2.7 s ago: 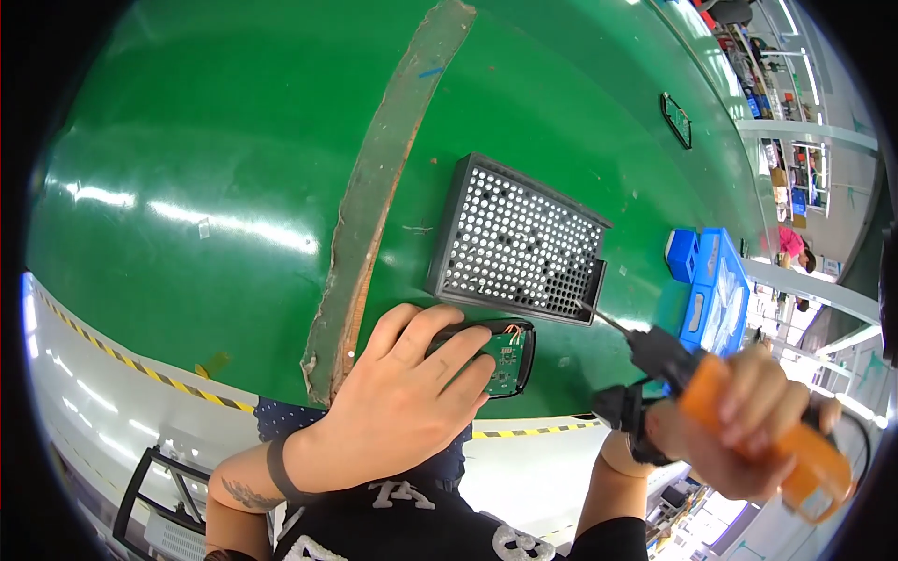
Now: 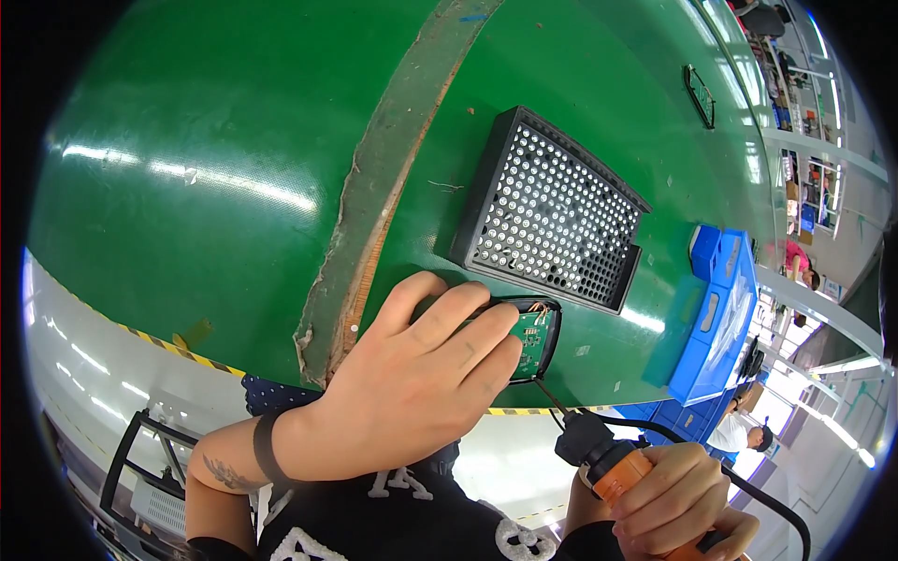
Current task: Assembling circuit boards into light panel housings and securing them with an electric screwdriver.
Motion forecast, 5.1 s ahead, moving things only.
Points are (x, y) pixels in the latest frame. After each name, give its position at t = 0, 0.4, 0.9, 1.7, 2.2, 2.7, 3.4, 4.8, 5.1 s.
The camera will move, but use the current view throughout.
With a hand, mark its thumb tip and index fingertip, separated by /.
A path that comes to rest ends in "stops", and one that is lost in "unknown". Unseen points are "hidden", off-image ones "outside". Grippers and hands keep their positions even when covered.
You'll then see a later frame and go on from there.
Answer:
orange electric screwdriver: (645, 498) (643, 500) (750, 401) (690, 491) (663, 484) (659, 482) (761, 453) (653, 282) (653, 282)
green circuit board in black housing: (514, 339) (514, 339) (519, 356) (527, 355) (525, 354) (524, 354) (523, 354) (493, 334) (519, 365)
clear plastic cover: hidden hidden hidden hidden hidden hidden hidden (740, 361) (548, 496)
left hand: (477, 380)/(504, 345) (479, 380)/(504, 346) (476, 365)/(480, 322) (476, 359)/(492, 318) (477, 358)/(490, 318) unknown
right hand: outside/(732, 554) outside (792, 446)/(843, 388) outside/(809, 515) outside/(795, 528) outside/(793, 524) (745, 492)/(810, 420) (730, 370)/(733, 367) (608, 444)/(612, 437)

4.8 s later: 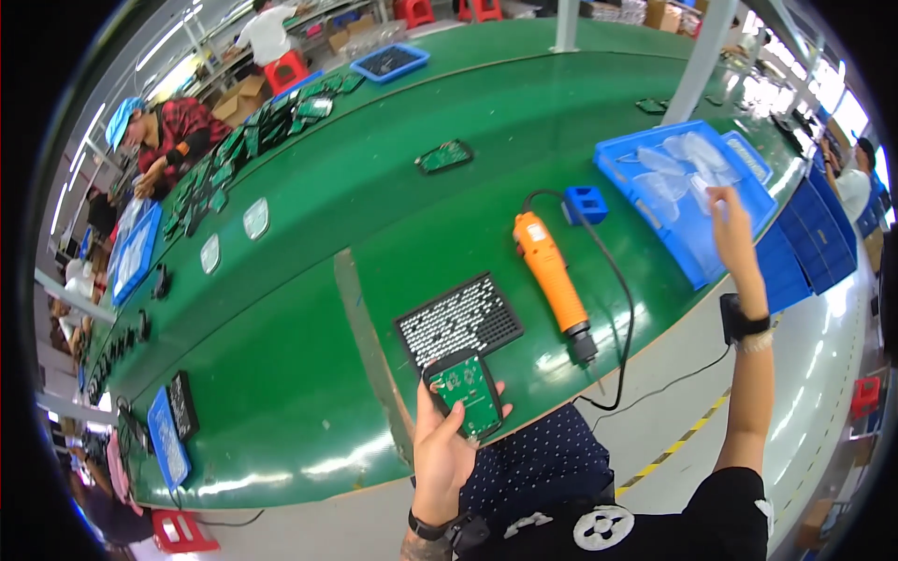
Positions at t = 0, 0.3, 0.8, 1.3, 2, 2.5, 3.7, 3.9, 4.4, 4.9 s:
orange electric screwdriver: (553, 280) (553, 280) (553, 280) (553, 280) (553, 280) (549, 279) (599, 205) (580, 252) (523, 268) (519, 269)
green circuit board in black housing: (464, 397) (465, 399) (473, 426) (485, 445) (338, 200) (334, 202) (334, 202) hidden hidden hidden
clear plastic cover: (706, 194) (507, 443) (473, 426) (485, 445) (338, 199) (334, 202) (334, 202) hidden hidden hidden
green circuit board in black housing: (443, 157) (443, 157) (443, 157) (443, 157) (443, 157) (433, 168) (478, 417) (499, 397) (516, 399) (514, 399)
left hand: (466, 401)/(442, 359) (452, 416)/(426, 365) (484, 434)/(448, 384) (491, 462)/(459, 424) (359, 202)/(322, 179) (413, 187)/(385, 181) (471, 455)/(474, 419) (502, 436)/(491, 406) (516, 432)/(502, 406) (511, 431)/(499, 407)
right hand: (713, 207)/(712, 202) (518, 396)/(510, 392) (468, 398)/(459, 379) (476, 442)/(460, 416) (574, 344)/(571, 301) (555, 324)/(565, 257) (611, 180)/(575, 128) (580, 222)/(579, 148) (508, 246)/(500, 163) (502, 247)/(499, 174)

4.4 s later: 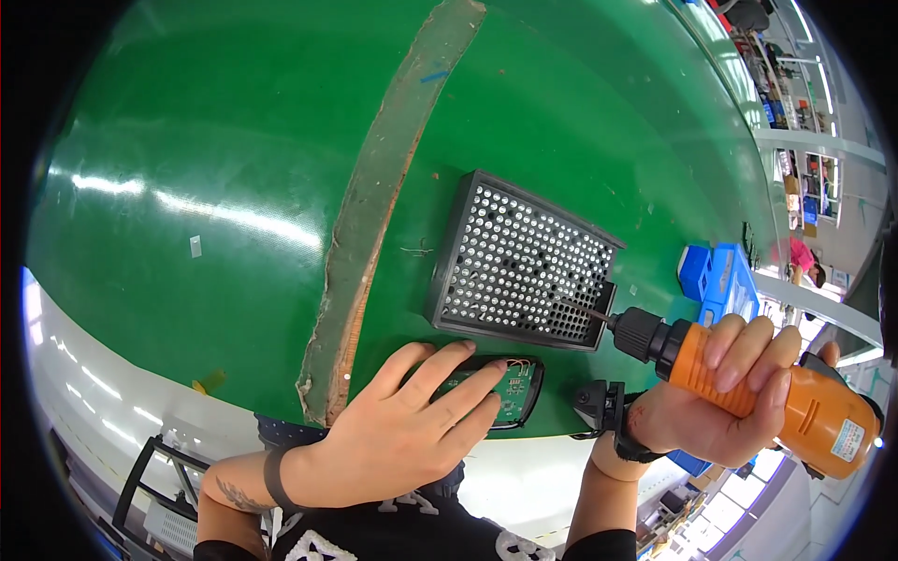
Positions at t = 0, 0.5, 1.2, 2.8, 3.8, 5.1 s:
orange electric screwdriver: (744, 386) (737, 377) (604, 543) (699, 469) (708, 457) outside
left hand: (465, 433)/(483, 403) (463, 432)/(480, 402) (456, 424)/(483, 405) (480, 434)/(506, 410) (455, 408)/(466, 370) (452, 404)/(468, 367)
right hand: (785, 387)/(845, 325) (782, 378)/(835, 322) outside (743, 536)/(768, 495) (769, 517)/(803, 459) outside/(737, 503)

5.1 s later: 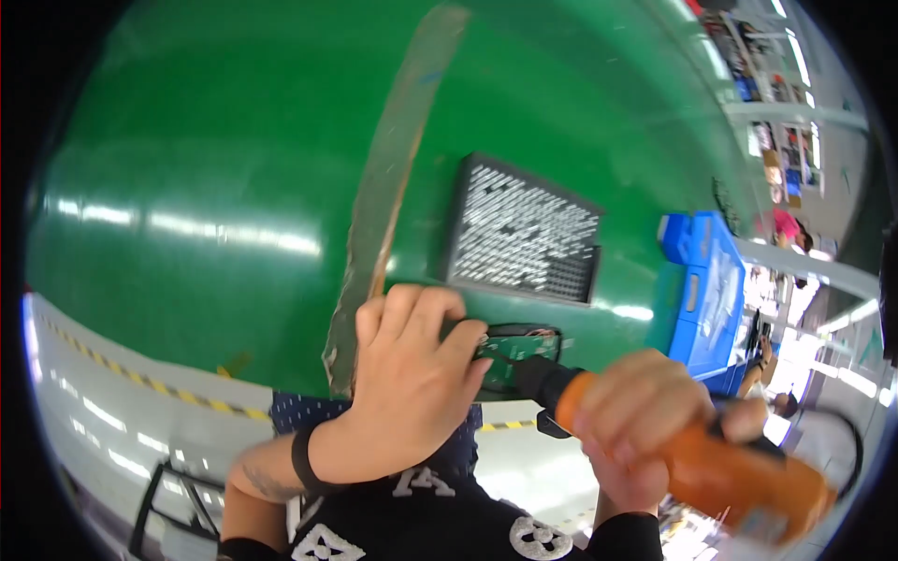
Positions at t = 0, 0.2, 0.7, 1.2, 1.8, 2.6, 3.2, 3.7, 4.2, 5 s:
orange electric screwdriver: (666, 442) (716, 294) (620, 272) stops
green circuit board in black housing: (511, 360) (494, 347) (435, 323) (381, 284) (453, 320) (425, 332) (401, 314) (459, 354) outside outside
clear plastic cover: hidden hidden hidden (691, 262) (453, 320) (425, 332) (401, 314) (459, 354) outside outside
left hand: (464, 367)/(476, 327) (480, 374)/(507, 335) (476, 379)/(495, 334) (496, 320)/(496, 258) (557, 361)/(569, 286) (506, 411)/(507, 354) (483, 433)/(487, 395) (457, 419)/(464, 393) outside (319, 16)/outside
right hand: (642, 471)/(727, 389) (691, 294)/(697, 250) (707, 299)/(722, 264) (690, 298)/(726, 256) (518, 437)/(602, 355) (505, 439)/(589, 367) (527, 395)/(534, 343) (558, 399)/(575, 337) (621, 372)/(656, 300) (669, 322)/(690, 310)

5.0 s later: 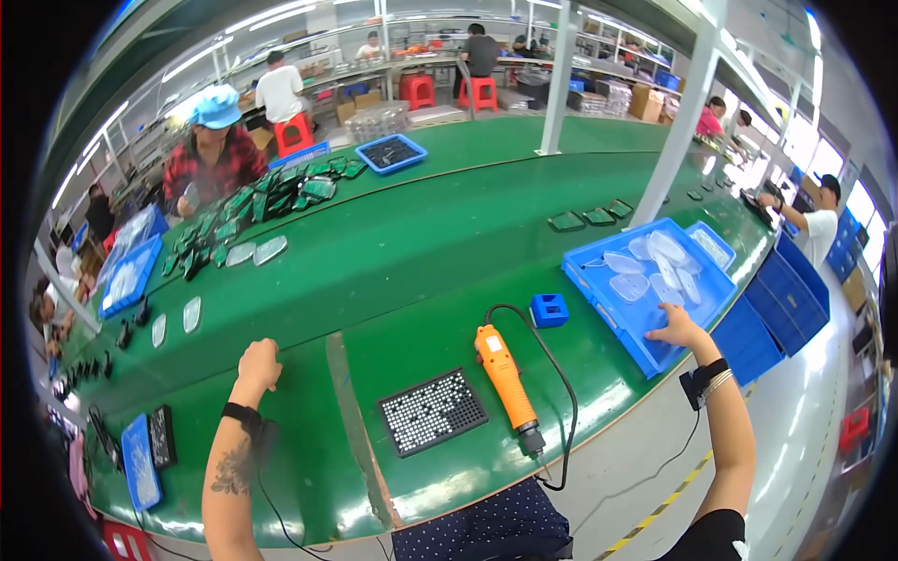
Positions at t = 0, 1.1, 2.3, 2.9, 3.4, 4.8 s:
green circuit board in black housing: hidden (304, 207) (345, 397) (438, 459) (472, 481) (307, 265)
clear plastic cover: hidden hidden (468, 400) (450, 468) (472, 481) (307, 265)
green circuit board in black housing: hidden hidden (336, 449) (311, 454) (311, 454) (352, 417)
clear plastic cover: hidden hidden (440, 398) (462, 410) (464, 415) (496, 400)
left hand: (292, 367)/(278, 354) (309, 205)/(332, 185) (335, 428)/(309, 398) (396, 487)/(390, 435) (452, 507)/(432, 468) (353, 437)/(329, 404)
right hand: (648, 338)/(663, 307) (653, 314)/(640, 276) (471, 442)/(449, 429) (426, 473)/(406, 444) (442, 471)/(427, 452) (482, 424)/(490, 388)

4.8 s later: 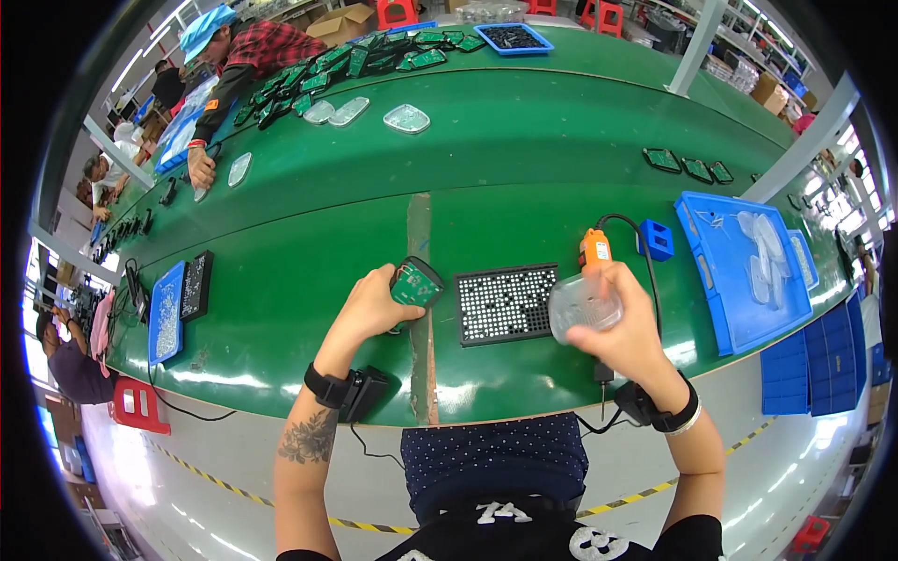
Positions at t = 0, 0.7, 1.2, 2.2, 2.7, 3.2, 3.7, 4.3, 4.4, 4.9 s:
green circuit board in black housing: (414, 286) (499, 365) (512, 389) (448, 140) stops
clear plastic cover: (584, 307) (511, 380) (512, 389) (448, 140) stops
green circuit board in black housing: hidden hidden hidden hidden hidden hidden (470, 302) (485, 381) (482, 380) (413, 362)
green circuit board in black housing: hidden hidden hidden hidden hidden hidden (423, 285) (450, 388) (448, 391) (375, 355)
clear plastic cover: hidden hidden hidden hidden (769, 255) (774, 271) (690, 293) (479, 463) (474, 458) (495, 419)
left hand: (410, 308)/(393, 266) (500, 370)/(506, 313) (520, 410)/(517, 362) (423, 90)/(403, 83) unknown
right hand: (568, 329)/(586, 291) (547, 360)/(549, 318) (540, 366)/(533, 335) (744, 306)/(745, 290) (770, 267)/(777, 257) (772, 286)/(779, 278) (722, 276)/(716, 259) (482, 438)/(470, 433) (477, 429)/(465, 424) (493, 380)/(486, 379)

